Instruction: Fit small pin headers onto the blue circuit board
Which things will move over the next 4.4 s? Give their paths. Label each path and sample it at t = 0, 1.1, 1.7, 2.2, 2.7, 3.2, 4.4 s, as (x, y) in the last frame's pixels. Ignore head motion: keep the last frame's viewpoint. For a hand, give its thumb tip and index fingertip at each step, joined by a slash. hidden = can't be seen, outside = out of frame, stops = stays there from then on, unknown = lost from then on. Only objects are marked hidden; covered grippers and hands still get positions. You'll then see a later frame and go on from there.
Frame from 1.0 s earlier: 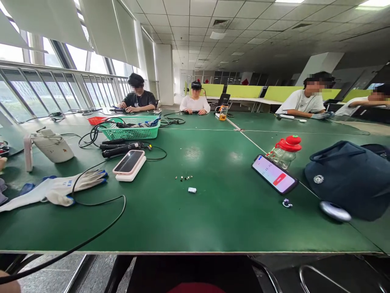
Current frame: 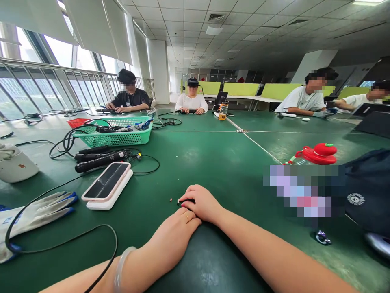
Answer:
small blue circuit board: hidden (182, 202) (176, 197) (168, 189) (180, 198) (179, 196) (181, 201)
left hand: (190, 226)/(203, 224) (187, 199)/(188, 195) (182, 198)/(181, 191) (175, 191)/(173, 185) (185, 198)/(183, 192) (185, 196)/(183, 191) (187, 206)/(182, 198)
right hand: (182, 203)/(179, 202) (186, 197)/(186, 200) (189, 194)/(188, 198) (182, 206)/(178, 205) (187, 204)/(187, 203) (186, 203)/(189, 205) (185, 199)/(185, 202)

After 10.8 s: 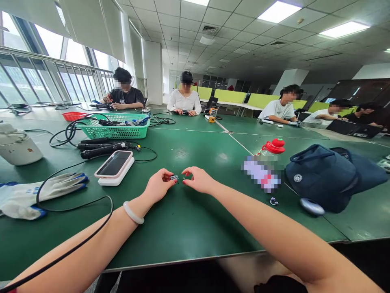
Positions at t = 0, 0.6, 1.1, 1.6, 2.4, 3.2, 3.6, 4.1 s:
right hand: (183, 182)/(182, 176) (183, 186)/(180, 180) (182, 179)/(182, 182) (176, 184)/(176, 181) (178, 177)/(175, 176) (176, 177)/(174, 177) (197, 169)/(194, 168) (185, 184)/(184, 185)

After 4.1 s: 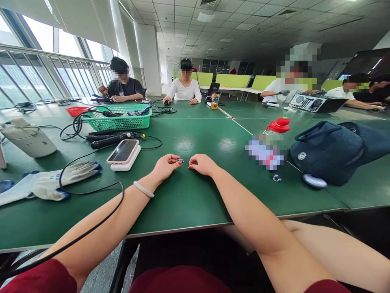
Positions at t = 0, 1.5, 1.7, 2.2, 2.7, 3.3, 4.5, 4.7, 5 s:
left hand: (184, 163)/(181, 159) (183, 166)/(181, 161) (183, 166)/(181, 161) (184, 166)/(181, 161) (183, 162)/(180, 159) (176, 161)/(178, 157) (166, 157)/(168, 155) (180, 157)/(182, 154) (166, 153)/(169, 152)
right hand: (190, 167)/(189, 168) (189, 160)/(189, 163) (185, 159)/(186, 161) (182, 162)/(182, 164) (182, 162)/(181, 160) (179, 168)/(180, 166) (184, 165)/(184, 167) stops

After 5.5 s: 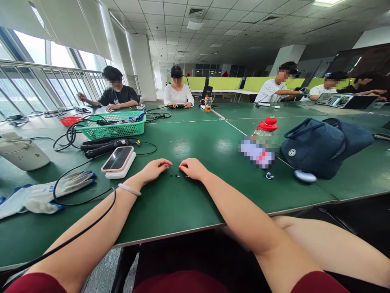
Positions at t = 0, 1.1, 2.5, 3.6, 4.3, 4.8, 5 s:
left hand: (170, 166)/(172, 166) (172, 165)/(176, 168) (177, 167)/(180, 162) (184, 172)/(184, 164) (184, 172)/(185, 162) (176, 171)/(175, 164) (185, 173)/(185, 165)
right hand: (180, 167)/(179, 171) (173, 177)/(173, 177) (186, 167)/(181, 168) (183, 170)/(185, 169) (183, 170)/(183, 170) (187, 175)/(187, 175) (186, 177)/(187, 176)

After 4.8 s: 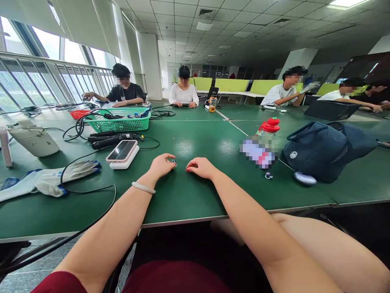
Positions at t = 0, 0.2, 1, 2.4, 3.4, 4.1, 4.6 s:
small blue circuit board: (172, 161) (182, 164) (179, 162) (179, 161) (180, 164) stops
left hand: (176, 165)/(176, 159) (185, 168)/(185, 161) (182, 165)/(180, 161) (182, 163)/(182, 160) (181, 167)/(184, 162) stops

